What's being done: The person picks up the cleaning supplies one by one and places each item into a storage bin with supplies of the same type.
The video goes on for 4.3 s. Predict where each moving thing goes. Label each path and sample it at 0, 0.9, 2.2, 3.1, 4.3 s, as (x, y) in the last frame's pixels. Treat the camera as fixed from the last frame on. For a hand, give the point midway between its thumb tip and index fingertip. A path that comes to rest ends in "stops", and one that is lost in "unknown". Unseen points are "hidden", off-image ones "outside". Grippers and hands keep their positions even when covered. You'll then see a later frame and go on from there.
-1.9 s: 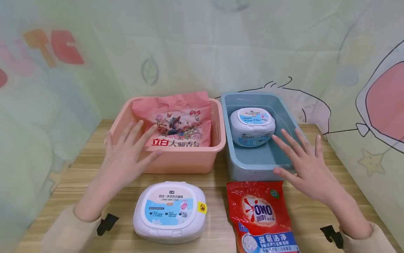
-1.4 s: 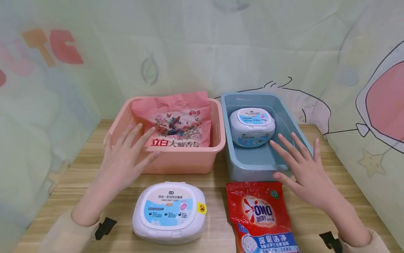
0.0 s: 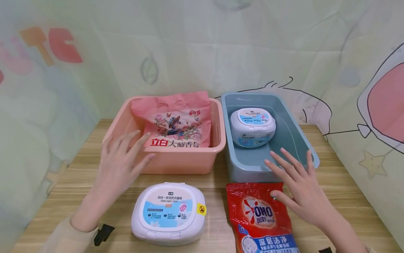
right hand: (258, 176) (258, 193) (255, 217) (253, 232) (251, 249)

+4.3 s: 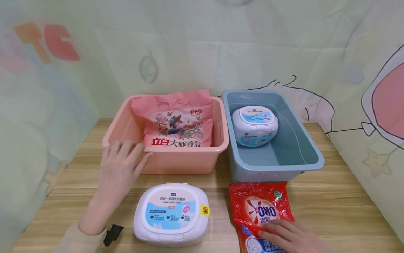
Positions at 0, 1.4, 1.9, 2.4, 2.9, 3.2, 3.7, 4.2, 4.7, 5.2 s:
red OMO detergent bag: (263, 222) (263, 222) (263, 222) (263, 222) (263, 222) (264, 224) (266, 227) (267, 229) (269, 231) (271, 231)
right hand: (256, 250) outside outside outside outside outside outside outside outside outside

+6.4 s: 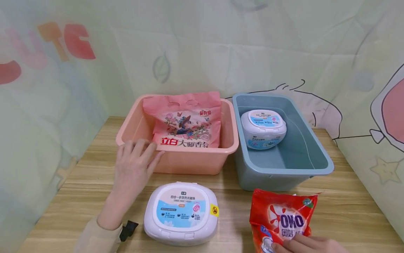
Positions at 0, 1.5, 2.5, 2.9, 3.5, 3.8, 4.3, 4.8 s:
red OMO detergent bag: (283, 228) (282, 217) (282, 206) (277, 200) (274, 193) (273, 188) (271, 177) (266, 168)
right hand: outside outside (269, 251) (264, 246) (263, 239) (261, 232) (258, 207) (254, 190)

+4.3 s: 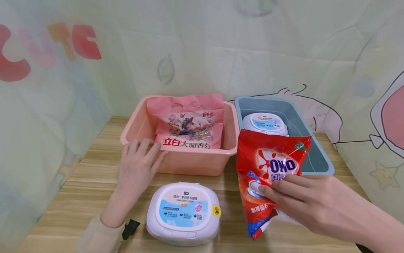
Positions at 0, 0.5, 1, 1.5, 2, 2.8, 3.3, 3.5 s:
red OMO detergent bag: (273, 179) (269, 169) (263, 158) (255, 143) (250, 130) (234, 118) (224, 115) (221, 116)
right hand: (260, 207) (257, 190) (252, 178) (240, 161) (235, 147) (219, 131) (210, 128) (207, 127)

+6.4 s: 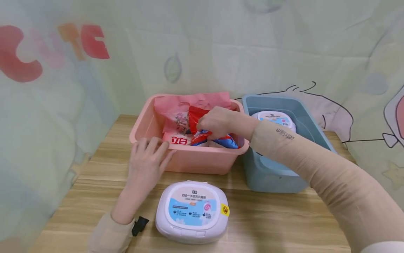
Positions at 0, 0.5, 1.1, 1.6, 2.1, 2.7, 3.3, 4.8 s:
right hand: (196, 138) (196, 142) (194, 143) (197, 139) (204, 137) (211, 139) (217, 138) (241, 149)

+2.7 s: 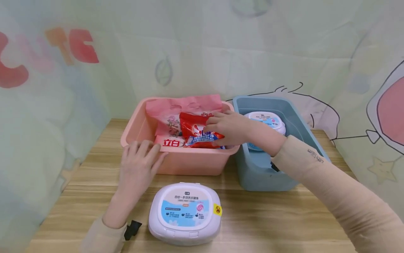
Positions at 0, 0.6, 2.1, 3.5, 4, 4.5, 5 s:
left hand: (157, 151) (156, 150) (157, 150) (162, 151) (166, 156) (168, 161) (170, 166)
right hand: (202, 139) (208, 139) (232, 149) (246, 160) (256, 162) (265, 165) (271, 166)

